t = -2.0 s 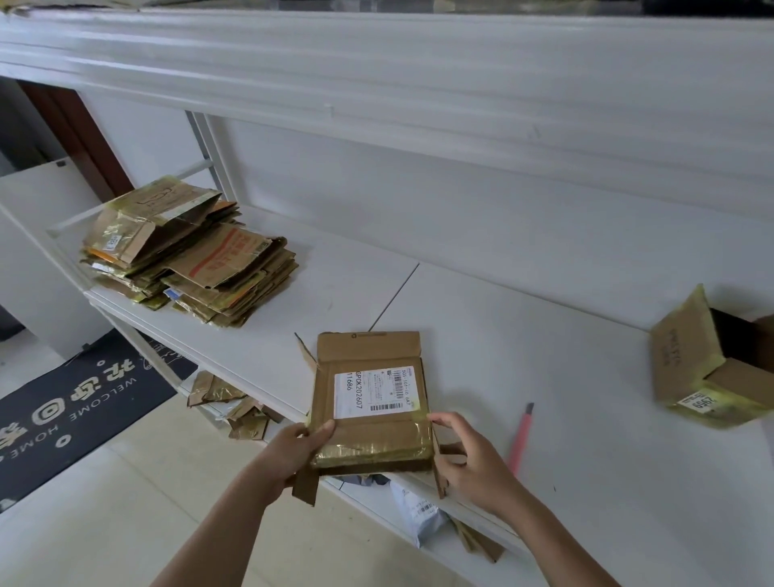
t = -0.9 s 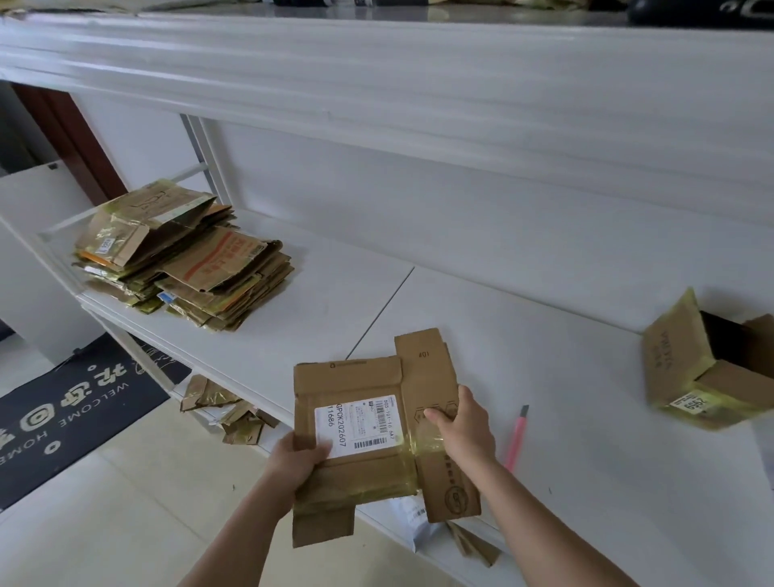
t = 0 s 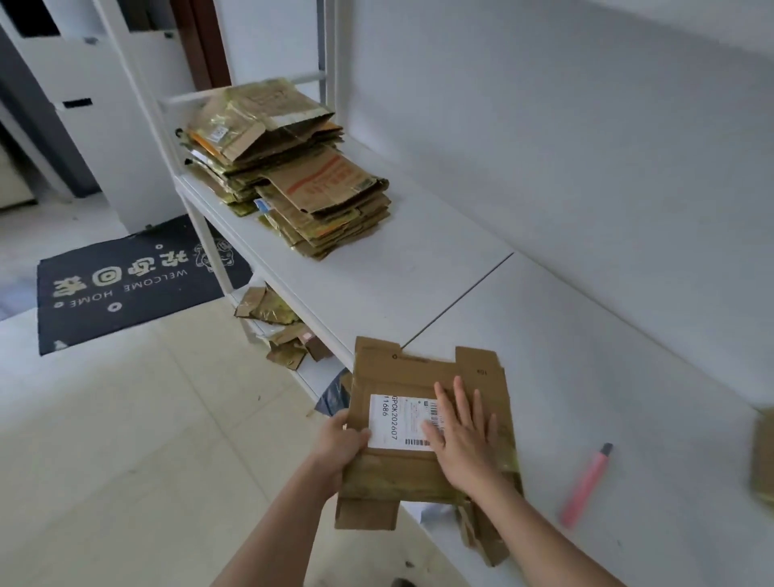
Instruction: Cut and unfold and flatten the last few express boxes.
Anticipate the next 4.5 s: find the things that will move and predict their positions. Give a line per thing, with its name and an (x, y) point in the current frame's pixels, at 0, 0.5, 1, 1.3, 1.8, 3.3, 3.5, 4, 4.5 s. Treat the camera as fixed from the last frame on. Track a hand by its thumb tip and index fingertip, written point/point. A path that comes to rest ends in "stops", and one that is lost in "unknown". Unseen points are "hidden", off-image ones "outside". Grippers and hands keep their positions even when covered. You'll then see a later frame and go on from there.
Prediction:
cardboard box with large white shipping label: (426, 430) (207, 271) (236, 133) (249, 91) (255, 130) (257, 115) stops
small PROYA cardboard box with yellow tape: (764, 458) (764, 458) (764, 458) (764, 458) (764, 458) (764, 458) (764, 458) (764, 458) outside
left hand: (366, 429)/(368, 414) (147, 324)/(148, 306) (172, 164)/(172, 163) (211, 106)/(199, 89) (230, 147)/(222, 138) (280, 158)/(291, 139) (344, 210)/(357, 189) (558, 385)/(572, 353) (656, 447)/(659, 417)
right hand: (426, 417)/(443, 380) (272, 278)/(351, 258) (268, 147)/(312, 125) (278, 95)/(313, 81) (275, 130)/(290, 133) (308, 162)/(317, 135) (377, 218)/(399, 204) (648, 442)/(685, 426) outside

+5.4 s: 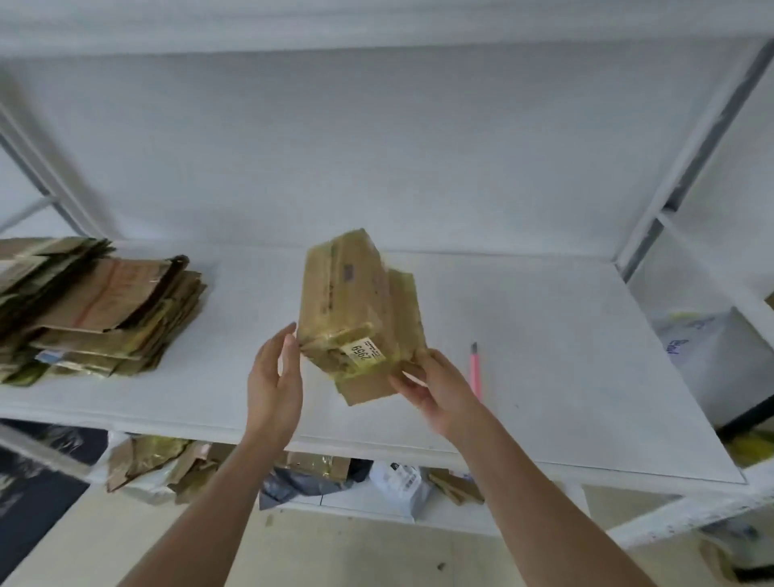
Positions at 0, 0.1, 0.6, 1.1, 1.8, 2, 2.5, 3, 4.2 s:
small PROYA cardboard box with yellow tape: (357, 315) (349, 357) (362, 380) (363, 382) (393, 394) (395, 394) (395, 395) (395, 393) (387, 392)
pink utility knife: (475, 372) (475, 372) (474, 381) (454, 340) (409, 323) (415, 329) (407, 333) (400, 332) (456, 410)
left hand: (286, 335)/(293, 324) (292, 353)/(298, 345) (352, 382)/(342, 352) (362, 384)/(348, 355) (389, 396)/(356, 337) (376, 404)/(355, 340) (376, 392)/(358, 339) stops
right hand: (413, 353)/(407, 356) (395, 393)/(389, 393) (466, 376)/(459, 350) (442, 329)/(446, 332) (378, 316)/(381, 318) (383, 319)/(389, 325) (375, 324)/(379, 328) (371, 322)/(375, 327) (415, 391)/(423, 399)

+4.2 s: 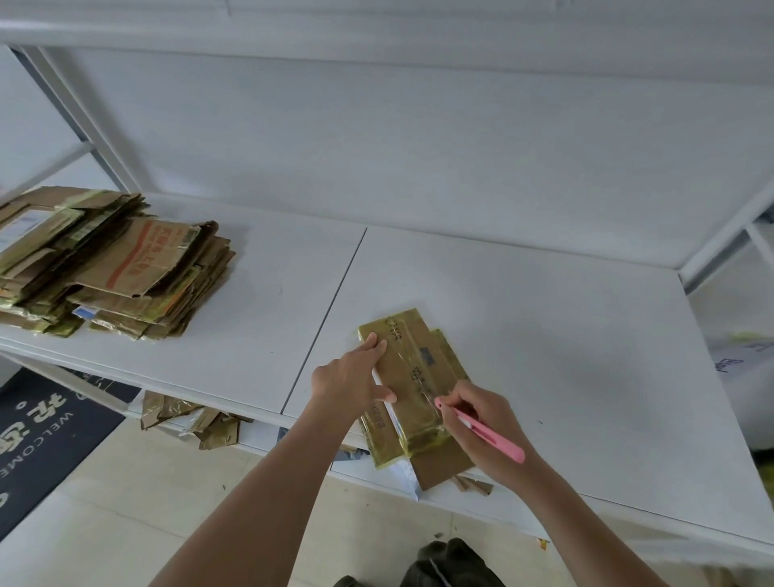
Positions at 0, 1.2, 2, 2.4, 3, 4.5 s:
small PROYA cardboard box with yellow tape: (409, 387) (424, 383) (394, 379) (390, 369) stops
pink utility knife: (480, 430) (573, 490) (513, 356) (520, 375) (489, 361) (485, 392)
left hand: (395, 391)/(385, 332) (406, 389)/(402, 321) (402, 395)/(365, 379) (402, 376)/(365, 332) (396, 375)/(368, 339) (398, 372)/(382, 322)
right hand: (439, 406)/(447, 416) (517, 443)/(523, 451) (492, 332)/(482, 337) (491, 354)/(492, 356) (471, 342)/(469, 350) (467, 372)/(472, 384)

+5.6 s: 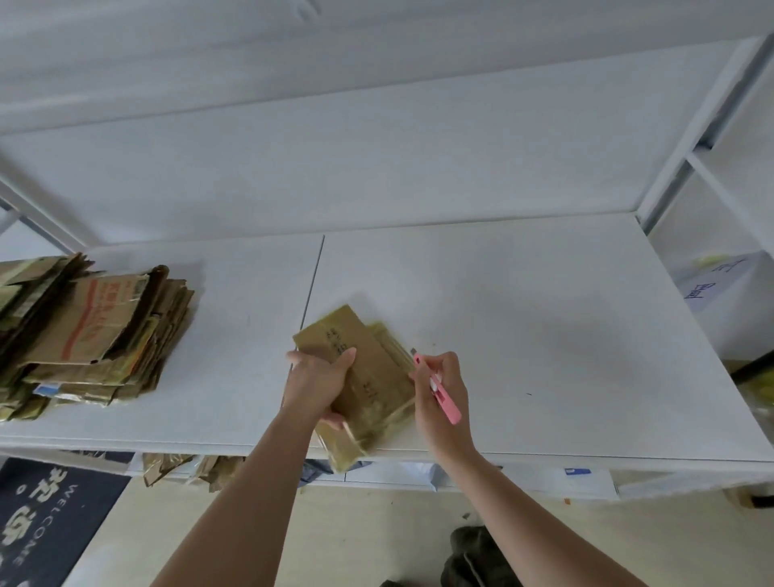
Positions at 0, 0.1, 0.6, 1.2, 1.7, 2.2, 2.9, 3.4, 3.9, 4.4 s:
small PROYA cardboard box with yellow tape: (356, 378) (358, 378) (373, 376) (377, 373) (377, 373) (377, 375) (356, 378) (350, 397) (357, 391) (361, 373)
pink utility knife: (437, 387) (441, 367) (475, 386) (485, 366) (493, 409) (536, 411) (504, 382) stops
left hand: (350, 348)/(309, 363) (350, 360)/(317, 376) (366, 350)/(342, 326) (367, 374)/(343, 326) (365, 370)/(344, 326) (364, 374)/(342, 329) (341, 366)/(325, 377) (346, 380)/(322, 387) (343, 386)/(317, 386) (333, 371)/(310, 360)
right hand: (423, 362)/(423, 370) (429, 345)/(430, 353) (453, 363)/(450, 367) (454, 346)/(456, 357) (453, 383)/(455, 395) (488, 378)/(488, 383) (384, 343)/(379, 322) (352, 387)/(356, 337) (367, 372)/(359, 338) (395, 338)/(417, 344)

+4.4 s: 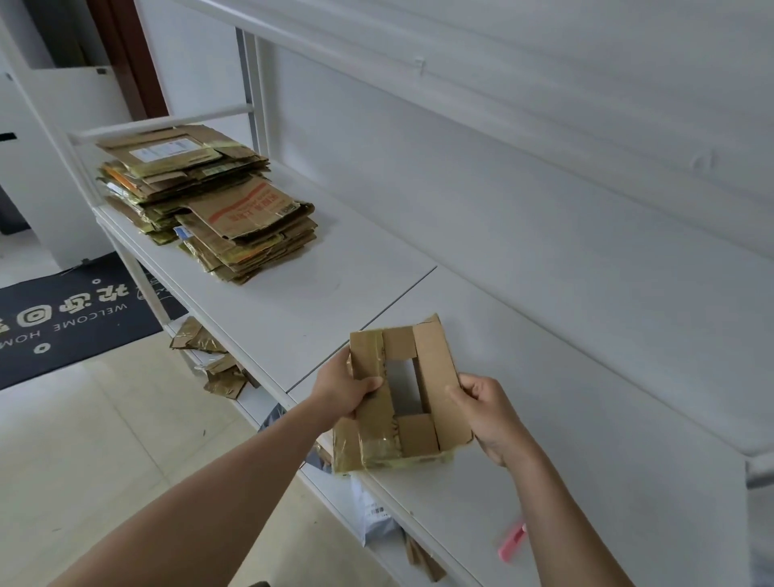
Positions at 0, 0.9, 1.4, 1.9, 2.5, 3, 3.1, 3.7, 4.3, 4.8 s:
small PROYA cardboard box with yellow tape: (399, 395) (414, 352) (388, 381) (422, 342) (421, 372) (435, 375) (436, 374) (423, 372) (426, 375) (410, 372)
pink utility knife: (514, 540) (514, 540) (514, 540) (514, 540) (514, 540) (514, 540) (514, 540) (516, 538) (559, 443) (474, 391)
left hand: (378, 374)/(367, 352) (399, 351)/(341, 292) (364, 323)/(355, 344) (391, 329)/(404, 294) (389, 377)/(415, 349) (395, 388)/(430, 361) (396, 388)/(432, 362) (379, 354)/(402, 330) (409, 369)/(412, 325) (384, 343)/(399, 339)
right hand: (447, 389)/(463, 408) (477, 343)/(482, 354) (475, 345)/(506, 332) (431, 349)/(451, 310) (430, 387)/(451, 352) (453, 404)/(464, 356) (457, 403)/(466, 354) (546, 493)/(525, 450) (521, 404)/(539, 428) (435, 373)/(436, 379)

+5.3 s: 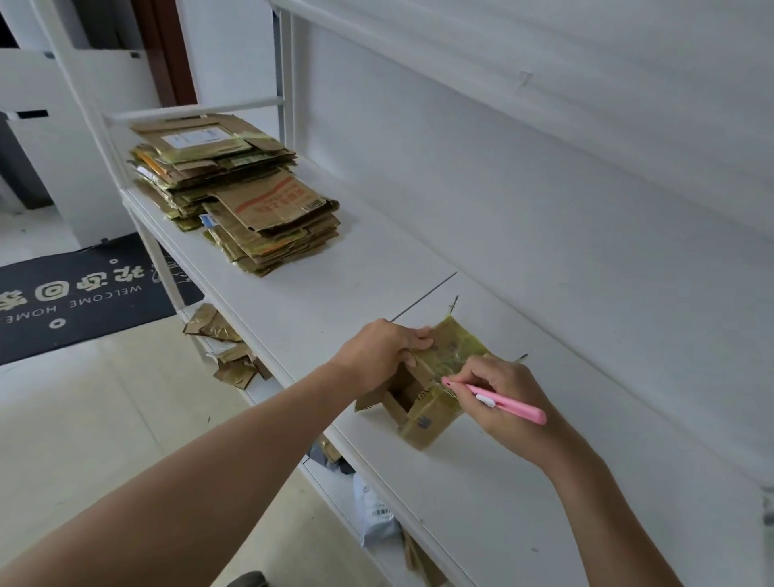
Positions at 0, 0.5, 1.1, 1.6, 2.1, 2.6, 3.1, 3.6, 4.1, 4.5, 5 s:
small PROYA cardboard box with yellow tape: (429, 378) (426, 373) (429, 365) (391, 363) (371, 365) (368, 372) (340, 387) (330, 403) (337, 404) (318, 395) (201, 248)
pink utility knife: (496, 401) (554, 476) (528, 504) (528, 504) (528, 504) (528, 504) (528, 504) (528, 504) (528, 504) (528, 504) hidden
left hand: (401, 349)/(423, 342) (389, 332)/(410, 322) (383, 343)/(400, 326) (366, 361)/(342, 344) (342, 359)/(334, 319) (266, 397)/(311, 356) (295, 372)/(288, 378) (276, 391)/(269, 385) (302, 377)/(286, 377) (266, 377)/(260, 382) (137, 268)/(147, 270)
right hand: (452, 386)/(460, 397) (536, 445)/(533, 439) (398, 424)/(456, 388) (433, 365)/(425, 372) (399, 390)/(469, 361) (444, 433)/(431, 373) (386, 414)/(379, 416) (358, 416)/(385, 388) (342, 398)/(375, 375) (335, 397)/(387, 368) (251, 251)/(325, 233)

